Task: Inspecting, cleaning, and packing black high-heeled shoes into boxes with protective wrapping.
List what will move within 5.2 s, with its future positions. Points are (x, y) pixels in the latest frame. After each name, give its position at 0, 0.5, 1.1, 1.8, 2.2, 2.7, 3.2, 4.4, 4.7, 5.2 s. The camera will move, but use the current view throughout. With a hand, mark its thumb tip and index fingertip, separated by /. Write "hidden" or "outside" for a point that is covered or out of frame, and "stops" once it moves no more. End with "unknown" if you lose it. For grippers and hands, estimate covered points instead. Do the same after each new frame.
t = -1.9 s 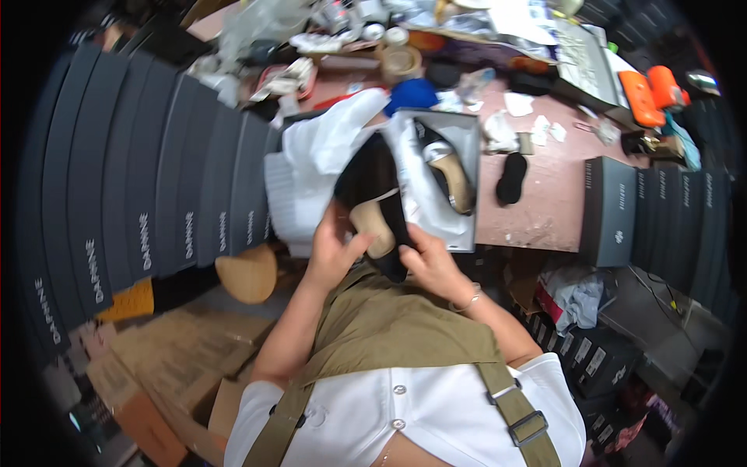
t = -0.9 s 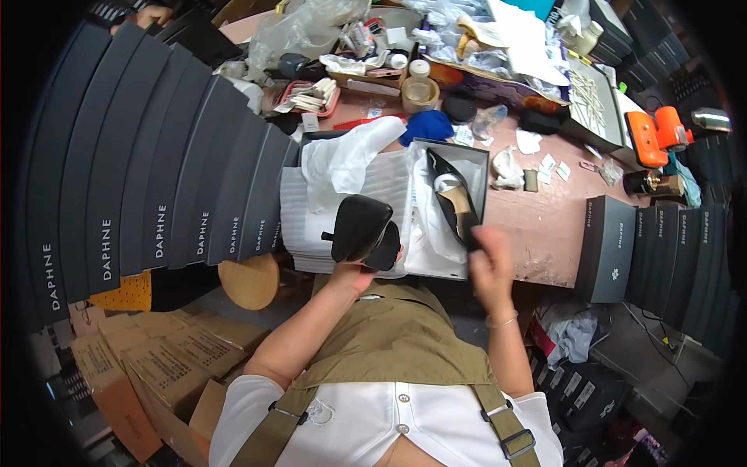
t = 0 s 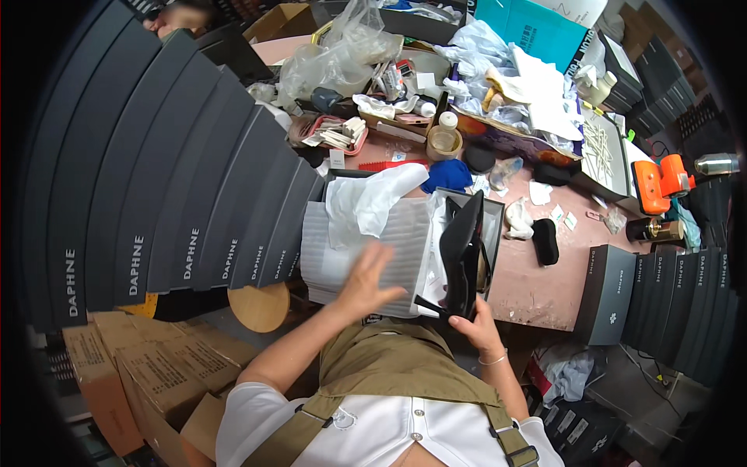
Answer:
black high-heeled shoe: (462, 255) (433, 248) (446, 265) (428, 273) (414, 257) (402, 228) (510, 286) (542, 262) (512, 263) (515, 274)
black high-heeled shoe: (481, 263) (481, 263) (481, 263) (481, 263) (481, 263) (481, 263) (481, 263) (358, 217) (373, 219) (373, 219)
white translucent shoe bag: (368, 201) (382, 213) (385, 205) (387, 221) (400, 239) (396, 248) (499, 287) (529, 277) (510, 265) (520, 286)
white translucent shoe bag: (437, 245) (437, 245) (437, 245) (437, 245) (437, 245) (437, 245) (437, 245) (334, 200) (333, 227) (333, 227)
white ribbed foam sheet: (362, 257) (362, 257) (362, 257) (362, 257) (362, 257) (362, 257) (362, 257) (362, 257) (414, 246) (406, 246)
bunch of small packets and tags: hidden hidden hidden hidden hidden hidden hidden (460, 245) (460, 245) (450, 233)
left hand: (398, 283)/(401, 257) (360, 189)/(358, 181) (363, 242)/(360, 236) (389, 270)/(390, 257) (409, 310)/(421, 299) (382, 325)/(379, 295) (457, 324)/(446, 276) (339, 230)/(331, 222) (450, 282)/(437, 259) (443, 265)/(423, 253)
right hand: (448, 317)/(451, 287) (448, 309)/(442, 277) (487, 277)/(454, 272) (437, 283)/(427, 271) (428, 264)/(410, 251) (380, 280)/(386, 253) (513, 306)/(511, 281) (528, 301)/(529, 274) (511, 287)/(527, 266) (455, 260)/(462, 240)

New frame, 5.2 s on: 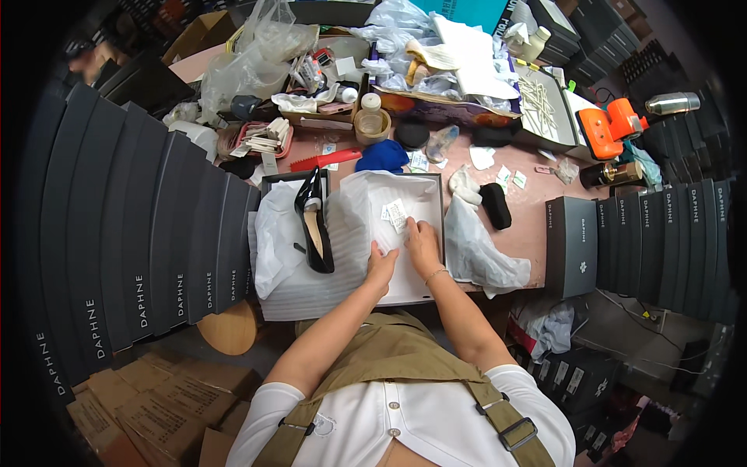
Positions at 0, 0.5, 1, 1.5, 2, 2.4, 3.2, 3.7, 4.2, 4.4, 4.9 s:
black high-heeled shoe: (469, 242) (469, 242) (469, 242) (469, 242) hidden hidden (419, 220) (413, 230) hidden hidden hidden
black high-heeled shoe: (313, 222) (313, 222) (313, 222) (313, 222) (297, 203) (296, 212) (303, 215) stops
white translucent shoe bag: (476, 249) (476, 249) (476, 249) (476, 249) (476, 249) (502, 268) (415, 227) (415, 242) (424, 260) (439, 307) (439, 307)
white translucent shoe bag: (278, 237) (278, 237) (278, 237) (278, 237) (310, 248) (309, 223) (286, 249) stops
white ribbed foam sheet: (353, 239) (352, 244) (352, 240) (364, 233) (426, 232) (408, 241) (439, 232) (443, 239) (447, 247) (452, 249) (459, 252)
bunch of small packets and tags: (396, 216) (387, 218) (387, 225) (415, 233) (519, 230) (485, 268) (444, 250) (426, 258) (406, 262) (434, 244) (425, 231)
left hand: (396, 249)/(374, 241) (394, 252)/(384, 244) (395, 252)/(389, 245) (373, 262)/(358, 233) (286, 218)/(292, 211) (294, 223)/(280, 208) (374, 293)/(370, 288) (388, 271)/(385, 268) (353, 273)/(351, 266) (378, 286)/(375, 271) (398, 251)/(384, 233)
right hand: (407, 242)/(410, 220) (390, 226)/(395, 205) (394, 227)/(391, 216) (403, 234)/(413, 229) (513, 225)/(520, 226) (480, 274)/(486, 261) (431, 260)/(437, 245) (417, 263)/(425, 245) (405, 268)/(410, 248) (424, 249)/(434, 229) (393, 282)/(395, 262)

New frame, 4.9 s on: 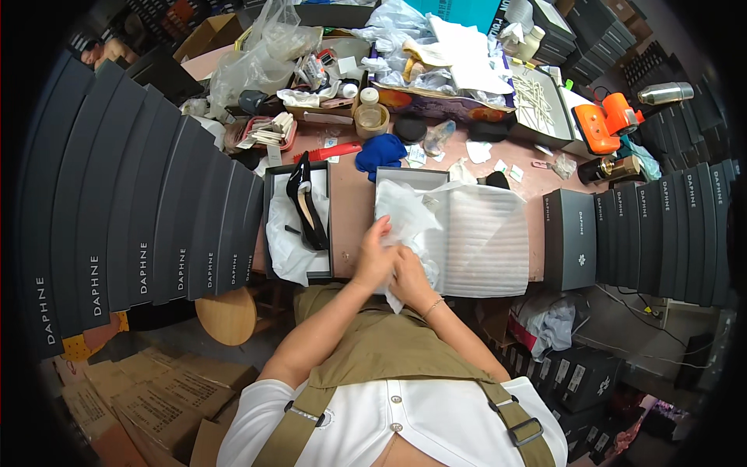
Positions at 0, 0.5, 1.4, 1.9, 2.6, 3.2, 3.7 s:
black high-heeled shoe: (306, 203) (306, 203) (306, 203) (305, 197) (353, 264) (347, 275) (338, 281)
white ribbed foam sheet: (455, 239) (422, 228) (432, 229) stops
left hand: (396, 237)/(382, 220) (332, 217)/(343, 220) (411, 258)/(414, 236) (300, 217)/(297, 207) (354, 251)/(322, 208) (343, 253)/(324, 215) (303, 206)/(320, 222)
right hand: (391, 270)/(393, 251) (400, 263)/(407, 245) (457, 174)/(454, 165) (389, 247)/(398, 213) (374, 292)/(374, 248) (373, 306)/(369, 260) (369, 309)/(360, 262)

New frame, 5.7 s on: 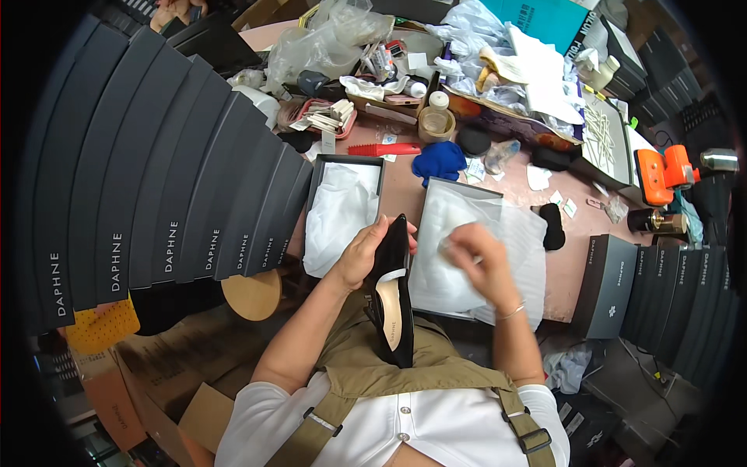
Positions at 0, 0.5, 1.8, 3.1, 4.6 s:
white cleaning cloth: (451, 250) (395, 261) (509, 236) (412, 272) (502, 167)
black polishing sponge: (550, 226) (550, 226) (550, 226) (550, 226) (552, 210)
left hand: (383, 213)/(414, 229) (382, 224)/(411, 240) (369, 218)/(402, 237) (355, 220)/(391, 239) (397, 224)/(421, 237)
right hand: (467, 239)/(469, 229) (401, 272)/(398, 264) (535, 202)/(536, 197) (426, 284)/(419, 275) (553, 206)/(562, 193)

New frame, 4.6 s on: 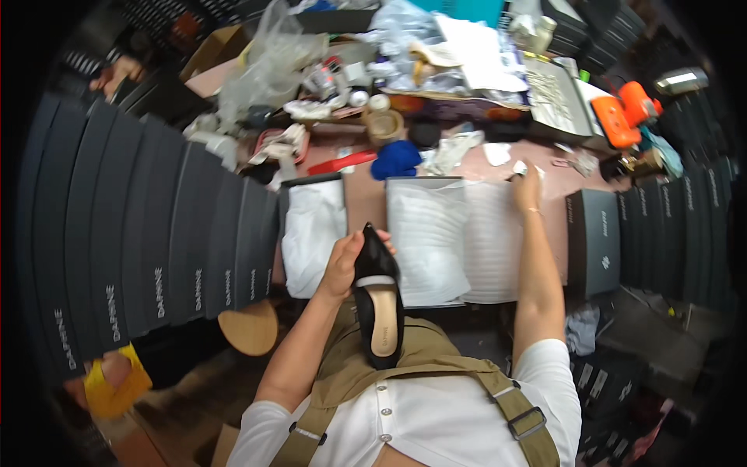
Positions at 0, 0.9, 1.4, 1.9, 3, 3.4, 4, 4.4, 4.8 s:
black high-heeled shoe: (378, 295) (376, 309) (389, 316) (369, 295) (395, 260) (416, 272) (411, 254) (404, 265) (405, 259)
white translucent shoe bag: (313, 233) (313, 233) (313, 233) (313, 233) (313, 233) (313, 233) (314, 249) (293, 263) (347, 265)
black polishing sponge: (518, 180) (407, 274) (365, 230) (481, 164) (504, 165) stops
left hand: (356, 230)/(385, 237) (339, 240)/(374, 251) (354, 243)/(382, 239) (332, 233)/(360, 239) (317, 200)/(309, 188) (285, 126)/(257, 110) (325, 204)/(317, 204) (313, 227)/(307, 229) (334, 251)/(345, 229)
right hand: (519, 175)/(524, 160) (416, 296)/(402, 284) (374, 257)/(363, 240) (473, 185)/(487, 156) (446, 283)/(408, 272) (453, 304)/(426, 291) (448, 285)/(421, 275) (476, 274)/(426, 270) (465, 261)/(440, 264)

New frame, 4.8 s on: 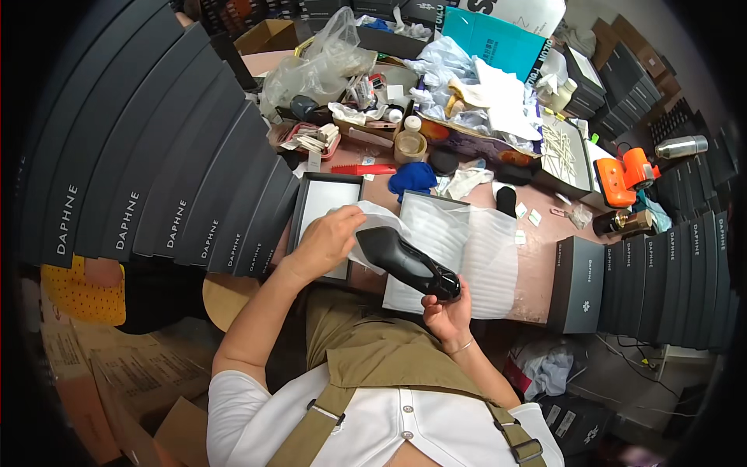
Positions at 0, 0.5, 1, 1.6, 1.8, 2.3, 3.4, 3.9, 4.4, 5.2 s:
black high-heeled shoe: (406, 263) (430, 273) (437, 234) (380, 230) (338, 229) (436, 235) hidden hidden hidden hidden
white translucent shoe bag: (379, 228) (414, 236) (443, 236) (396, 249) (354, 242) (443, 234) hidden hidden hidden hidden
gray shoebox base: (430, 252) (430, 252) (430, 252) (430, 252) (430, 252) (430, 252) (430, 252) (411, 259) (483, 273) hidden
gray Daphne shoebox lid: (326, 224) (326, 224) (326, 224) (326, 224) (326, 224) (326, 224) (447, 232) (411, 255) (487, 268) hidden
left hand: (349, 236)/(364, 219) (392, 281)/(416, 262) (429, 305)/(451, 296) (346, 270)/(348, 253) (323, 265)/(307, 235) (440, 250)/(430, 227) (391, 261)/(398, 265) (375, 278)/(375, 273) (435, 293)/(436, 273) (378, 276)/(378, 252)
right hand: (459, 275)/(438, 271) (460, 279)/(434, 276) (422, 272)/(420, 257) (367, 296)/(366, 269) (372, 329)/(360, 304) (435, 273)/(455, 247) (480, 240)/(470, 235) (439, 258)/(441, 259) (505, 296)/(512, 278) unknown

